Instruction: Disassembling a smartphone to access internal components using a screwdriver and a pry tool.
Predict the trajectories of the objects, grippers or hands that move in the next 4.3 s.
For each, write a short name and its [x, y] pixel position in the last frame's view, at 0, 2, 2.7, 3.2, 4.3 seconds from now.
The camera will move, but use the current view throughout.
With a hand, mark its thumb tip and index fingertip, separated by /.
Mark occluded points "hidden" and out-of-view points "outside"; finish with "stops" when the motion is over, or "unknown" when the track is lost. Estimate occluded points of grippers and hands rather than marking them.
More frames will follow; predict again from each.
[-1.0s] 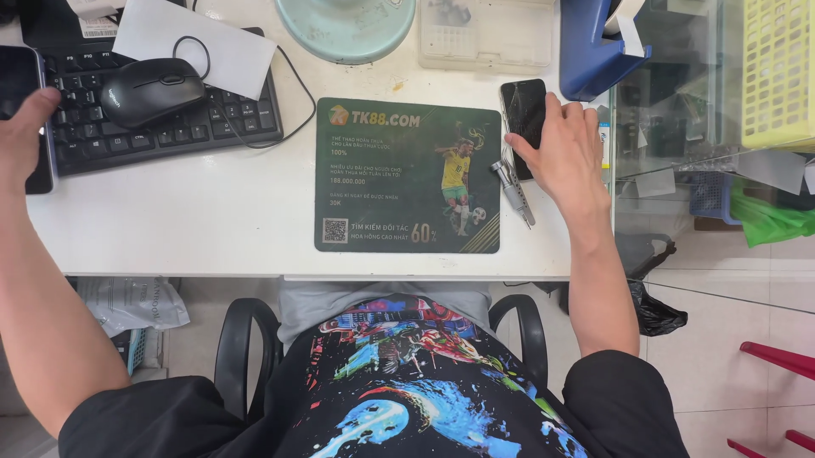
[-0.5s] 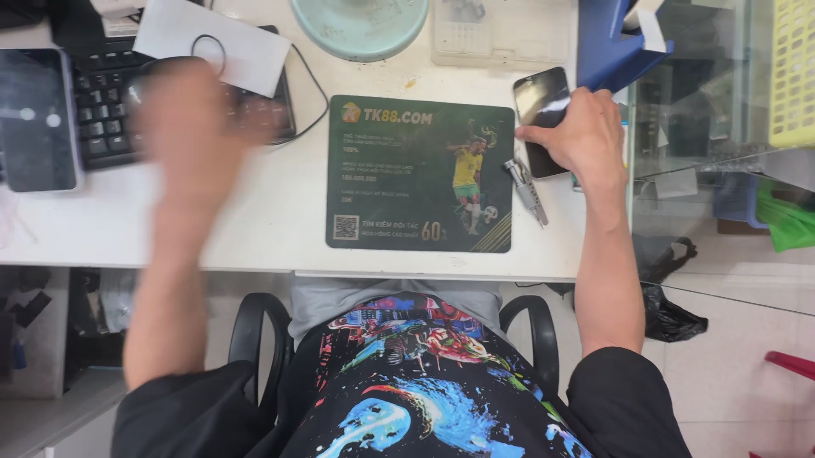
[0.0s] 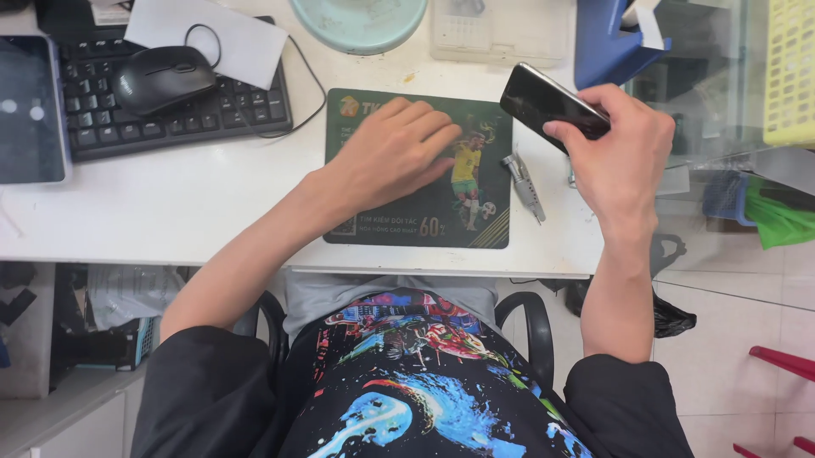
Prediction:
black smartphone with cracked screen: [555, 109] [531, 137] [474, 174] [436, 147] [427, 144]
silver precision screwdriver: [521, 182] [521, 182] [521, 182] [521, 182] [559, 135]
silver precision screwdriver: [523, 137] [523, 137] [523, 137] [523, 137] [573, 115]
right hand: [550, 123]/[575, 108] [523, 147]/[551, 126] [468, 188]/[480, 135] [538, 157]/[547, 138] [554, 134]/[587, 117]

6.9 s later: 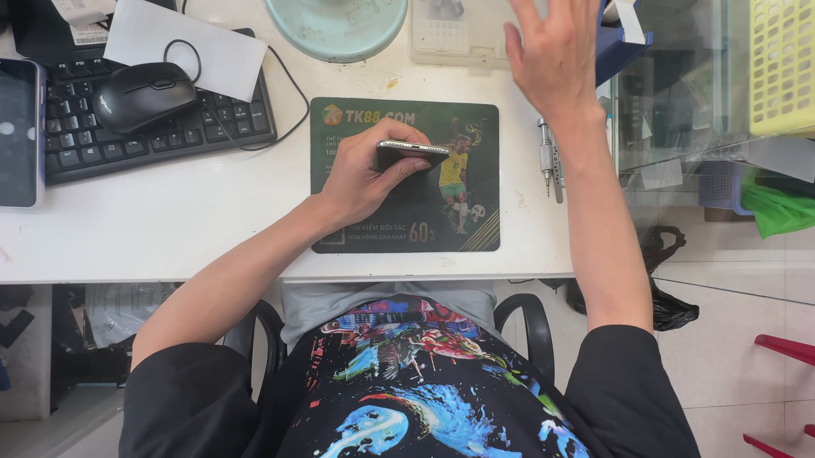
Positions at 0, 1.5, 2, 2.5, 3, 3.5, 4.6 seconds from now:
black smartphone with cracked screen: [411, 158] [422, 191] stops
clear plastic compartment box: [461, 33] [489, 27] [487, 28] [485, 36] [483, 45] stops
left hand: [423, 159]/[421, 148] [441, 70]/[444, 8] [454, 45]/[421, 4] unknown
right hand: [514, 20]/outside [508, 61]/[489, 72] [502, 69]/[486, 72] [624, 332]/[600, 315] [622, 215]/[618, 208] [618, 205]/[617, 208] [614, 269]/[615, 304]

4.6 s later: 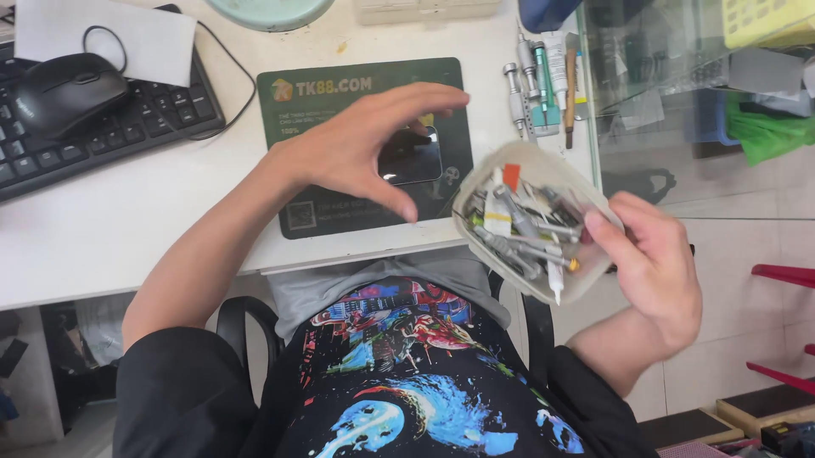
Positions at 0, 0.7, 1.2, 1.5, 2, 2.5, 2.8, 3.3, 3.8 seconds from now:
plastic tub of tools: [535, 221] [432, 141] [435, 146] [428, 138] [426, 135] [425, 134] [423, 135] [440, 142] [541, 251]
gold screwdriver with red cap: hidden hidden hidden hidden hidden hidden [426, 167] [590, 95] hidden
left hand: [419, 210]/[458, 101] [413, 195]/[375, 67] [421, 204]/[380, 80] [420, 198]/[373, 67] [414, 201]/[370, 62] [420, 197]/[371, 65] [422, 196]/[367, 63] [424, 208]/[371, 76] [432, 269]/[448, 132]
right hand: [593, 216]/[598, 251] [462, 161]/[462, 129] [438, 175]/[408, 130] [446, 138]/[441, 107] [432, 138]/[409, 74] [442, 136]/[456, 155] [436, 157]/[457, 153] [570, 115]/[570, 86] [600, 243]/[594, 222]

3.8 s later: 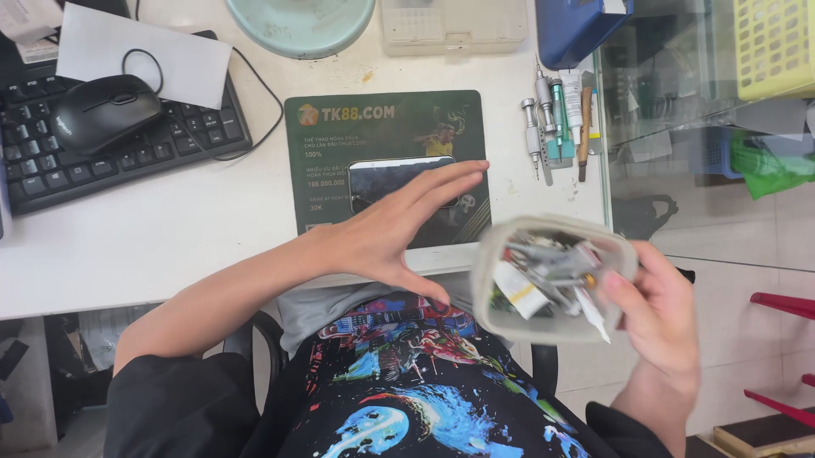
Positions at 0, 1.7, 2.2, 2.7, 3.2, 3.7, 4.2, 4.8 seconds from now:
black smartphone with cracked screen: [397, 186] [430, 173] [392, 146] [398, 153] [392, 154] [389, 155] [398, 157] [396, 154]
gold screwdriver with red cap: hidden hidden hidden [653, 144] [485, 97] [483, 100] [471, 109] [456, 119]
left hand: [451, 299]/[473, 168] [421, 207]/[443, 134] [424, 149]/[408, 124] [426, 153]/[422, 140] stops
right hand: [612, 275]/[606, 254] [603, 197]/[624, 184] unknown

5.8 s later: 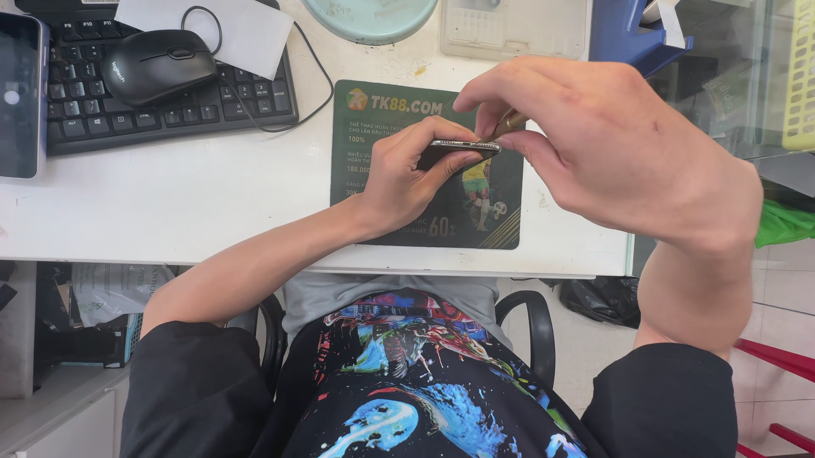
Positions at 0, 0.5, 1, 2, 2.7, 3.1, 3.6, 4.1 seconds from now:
black smartphone with cracked screen: [458, 151] [450, 151] [461, 148] [453, 150] [456, 154] [458, 153] [465, 167] [472, 163]
gold screwdriver with red cap: [512, 122] [514, 120] [512, 125] [512, 125] [513, 128] [521, 127] [602, 98] [564, 108]
left hand: [474, 156]/[469, 142] [472, 155]/[471, 141] [472, 151]/[468, 139] [466, 150]/[467, 139] [469, 154]/[468, 141] [471, 155]/[467, 141] [474, 173]/[471, 160] [485, 164]/[479, 149]
right hand: [509, 132]/[471, 105] [493, 140]/[489, 93] [506, 135]/[486, 101] [477, 157]/[485, 83] [499, 158]/[484, 85] [520, 134]/[475, 90] [563, 89]/[597, 79] [561, 117]/[575, 95]

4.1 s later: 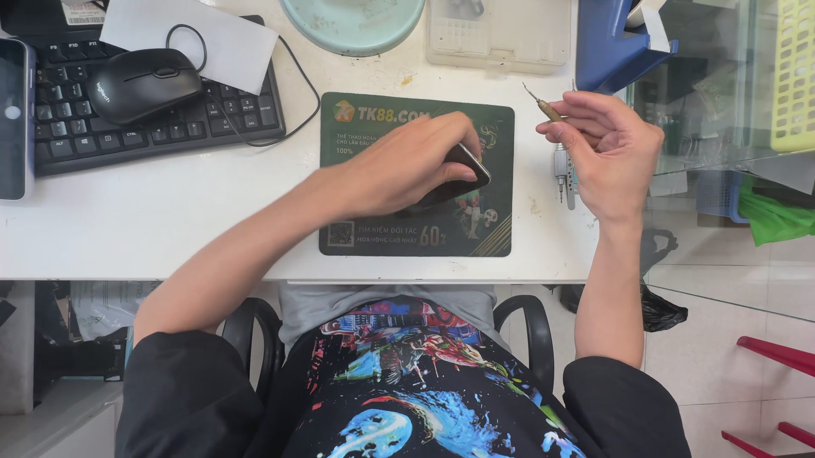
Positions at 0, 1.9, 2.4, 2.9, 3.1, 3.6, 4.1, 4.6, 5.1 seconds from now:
black smartphone with cracked screen: [456, 176] [468, 192] [468, 192] [468, 192] [468, 192] [480, 164] [456, 177] stops
gold screwdriver with red cap: [553, 114] [577, 48] [593, 52] [626, 56] [647, 58] [608, 91] [558, 119] [547, 121] [532, 136]
right hand: [550, 123]/[563, 102] [588, 54]/[577, 19] [599, 56]/[595, 24] [619, 58]/[626, 46] [631, 55]/[627, 48] [595, 92]/[621, 64] [505, 126]/[631, 38] [495, 138]/[576, 61] [491, 153]/[548, 90]

